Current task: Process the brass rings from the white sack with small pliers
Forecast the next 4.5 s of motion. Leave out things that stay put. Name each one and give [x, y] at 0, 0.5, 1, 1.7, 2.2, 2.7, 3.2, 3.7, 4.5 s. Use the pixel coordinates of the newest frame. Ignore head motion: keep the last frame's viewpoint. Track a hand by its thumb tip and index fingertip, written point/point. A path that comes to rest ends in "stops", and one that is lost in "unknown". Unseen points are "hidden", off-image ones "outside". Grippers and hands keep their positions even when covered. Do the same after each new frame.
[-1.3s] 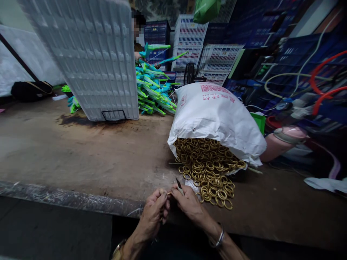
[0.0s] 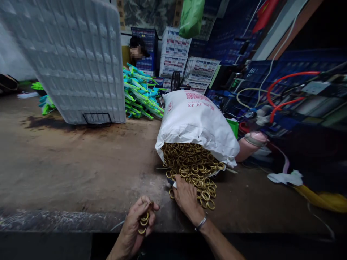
small cutting tool with white-wrapped handle: [173, 183] [171, 185] [166, 188] [171, 195] [175, 190] [168, 201] [177, 191] [174, 201] [174, 194]
bunch of brass rings: [144, 222] [143, 217] [146, 219] [148, 210] [149, 211] [151, 212] [152, 213] [149, 214] [151, 211]
brass ring: [172, 194] [172, 194] [161, 194] [163, 203] [173, 199] [172, 196] [164, 198] hidden hidden
brass ring: hidden hidden hidden hidden hidden hidden [173, 204] [169, 203] [163, 201]
left hand: [151, 200]/[151, 204] [147, 198]/[148, 204] [152, 197]/[151, 198] [162, 198]/[160, 205] [163, 197]/[163, 205] [162, 195]/[161, 205] [154, 193]/[155, 202] [152, 196]/[153, 202] [164, 201]/[164, 210]
right hand: [178, 187]/[175, 182] [174, 189]/[170, 184] [166, 193]/[165, 190] [162, 195]/[165, 200] [167, 192]/[167, 197] [173, 207]/[164, 205] [177, 192]/[173, 190] [176, 205]/[173, 200] [166, 194]/[168, 204]

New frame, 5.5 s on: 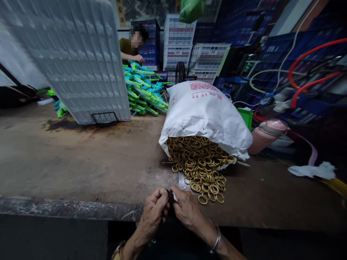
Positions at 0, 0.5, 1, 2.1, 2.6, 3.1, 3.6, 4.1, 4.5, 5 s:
small cutting tool with white-wrapped handle: [174, 196] [184, 188] [205, 203] [186, 187] [185, 188] [177, 199] [178, 200] [197, 192] [196, 192] [180, 196]
bunch of brass rings: hidden hidden [160, 211] [164, 202] [162, 202] [160, 203] [160, 206] [160, 213] [160, 213] [156, 203]
brass ring: [167, 193] [170, 204] hidden hidden hidden hidden hidden hidden hidden hidden
brass ring: hidden hidden [188, 195] [175, 195] [174, 196] [171, 193] [170, 197] hidden hidden hidden
brass ring: hidden hidden hidden hidden hidden hidden hidden [183, 193] [183, 193] [168, 196]
left hand: [167, 191]/[166, 201] [169, 203]/[167, 211] [165, 193]/[169, 195] [175, 195]/[177, 201] [174, 194]/[175, 203] [171, 193]/[169, 201] [172, 199]/[169, 208] [166, 193]/[168, 200] [166, 195]/[165, 200] [169, 195]/[168, 203]
right hand: [178, 203]/[170, 201] [191, 195]/[183, 188] [204, 204]/[201, 195] [177, 186]/[179, 196] [177, 187]/[177, 196] [184, 205]/[173, 199] [185, 206]/[175, 202] [198, 192]/[195, 186] [195, 192]/[193, 190] [172, 194]/[172, 198]

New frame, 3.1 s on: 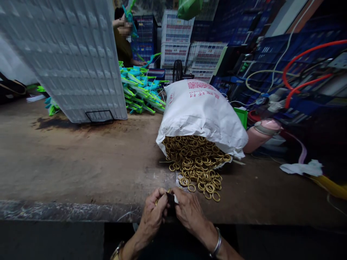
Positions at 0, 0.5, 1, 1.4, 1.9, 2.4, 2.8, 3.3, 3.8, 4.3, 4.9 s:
small cutting tool with white-wrapped handle: [174, 199] [175, 200] [194, 190] [193, 191] [177, 196] [177, 192] [170, 200] [188, 188] [179, 193] [188, 192] [181, 192]
bunch of brass rings: [157, 203] [157, 207] [157, 214] [158, 214] [153, 203] hidden hidden hidden [152, 211] [156, 207] [161, 203]
brass ring: hidden hidden [180, 193] [180, 193] [165, 196] [166, 197] [163, 196] [164, 202] hidden hidden hidden
brass ring: hidden hidden hidden hidden hidden hidden [180, 192] [180, 192] [180, 194] [180, 197] [173, 199]
left hand: [168, 193]/[167, 201] [169, 199]/[166, 208] [163, 193]/[165, 200] [163, 195]/[163, 200] [166, 195]/[165, 203] [164, 196]/[165, 206] [164, 194]/[163, 203] [162, 200]/[163, 208] [159, 196]/[161, 192] [168, 193]/[168, 194] [171, 198]/[172, 200]
right hand: [181, 204]/[170, 199] [182, 205]/[172, 201] [195, 190]/[192, 185] [192, 191]/[190, 189] [169, 194]/[170, 198] [170, 191]/[169, 197] [176, 206]/[168, 203] [190, 191]/[184, 188] [182, 197]/[178, 186] [180, 191]/[181, 195] [170, 195]/[172, 194]

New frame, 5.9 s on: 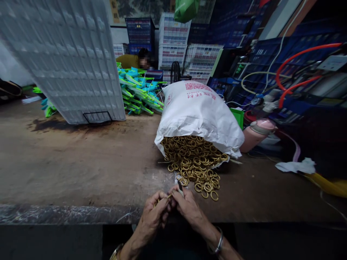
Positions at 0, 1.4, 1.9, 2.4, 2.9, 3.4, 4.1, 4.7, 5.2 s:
small cutting tool with white-wrapped handle: [181, 189] [183, 185] [187, 184] [182, 187] [180, 183] [179, 185] [185, 183] [177, 190] [175, 189]
bunch of brass rings: hidden [156, 217] [157, 212] [159, 189] [162, 191] [159, 186] [166, 190] [163, 190] [161, 191]
brass ring: hidden hidden [180, 179] [171, 185] [169, 186] [169, 185] [175, 185] [173, 184] [171, 186]
left hand: [168, 196]/[167, 206] [164, 196]/[166, 201] [163, 196]/[164, 200] [169, 184]/[170, 186] [171, 188]/[172, 189] [167, 179]/[166, 185] [176, 186]/[175, 192] [172, 185]/[170, 191] [171, 188]/[170, 196]
right hand: [173, 190]/[170, 196] [185, 187]/[182, 179] [186, 184]/[180, 180] [175, 184]/[171, 188] [172, 182]/[171, 188] [171, 187]/[169, 185] [176, 180]/[177, 186] [185, 196]/[175, 190] [182, 192]/[175, 187]

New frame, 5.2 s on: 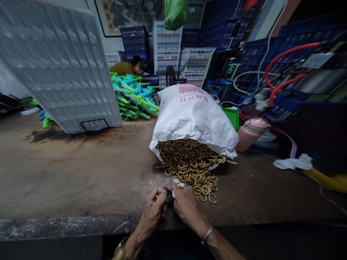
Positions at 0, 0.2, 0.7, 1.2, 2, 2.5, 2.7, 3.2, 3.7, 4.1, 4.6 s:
small cutting tool with white-wrapped handle: [172, 194] [174, 181] [176, 185] [172, 191] [176, 186] [175, 195] [170, 200] [173, 192] [173, 196] [175, 194] [174, 194]
bunch of brass rings: [157, 197] [158, 197] [155, 199] [154, 197] [156, 206] [159, 212] [158, 214] [155, 213] [156, 212] [159, 216] [156, 219]
left hand: [167, 193]/[166, 201] [168, 194]/[166, 201] [166, 193]/[166, 197] [163, 191]/[162, 186] [162, 191]/[163, 192] [163, 192]/[166, 198] [162, 193]/[167, 203] [159, 196]/[161, 196] [160, 195]/[164, 193] [163, 198]/[165, 201] [161, 202]/[164, 205]
right hand: [180, 196]/[173, 192] [176, 187]/[173, 190] [167, 184]/[169, 193] [169, 192]/[167, 195] [165, 186]/[169, 193] [167, 195]/[169, 202] [169, 200]/[166, 204] [162, 194]/[164, 200] [161, 200]/[163, 198] [162, 198]/[166, 200] [163, 201]/[164, 202]

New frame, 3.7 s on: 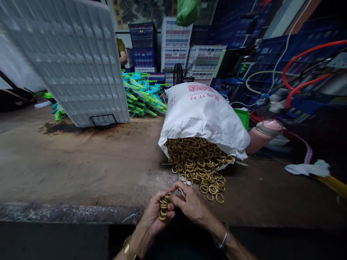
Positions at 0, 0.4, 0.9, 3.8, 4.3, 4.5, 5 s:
left hand: [168, 191]/[172, 189] [171, 194]/[173, 197] [169, 198]/[172, 201] [168, 200]/[179, 194] unknown
right hand: [170, 196]/[172, 194] [171, 194]/[174, 196] [172, 197]/[172, 198] [178, 193]/[182, 196] unknown

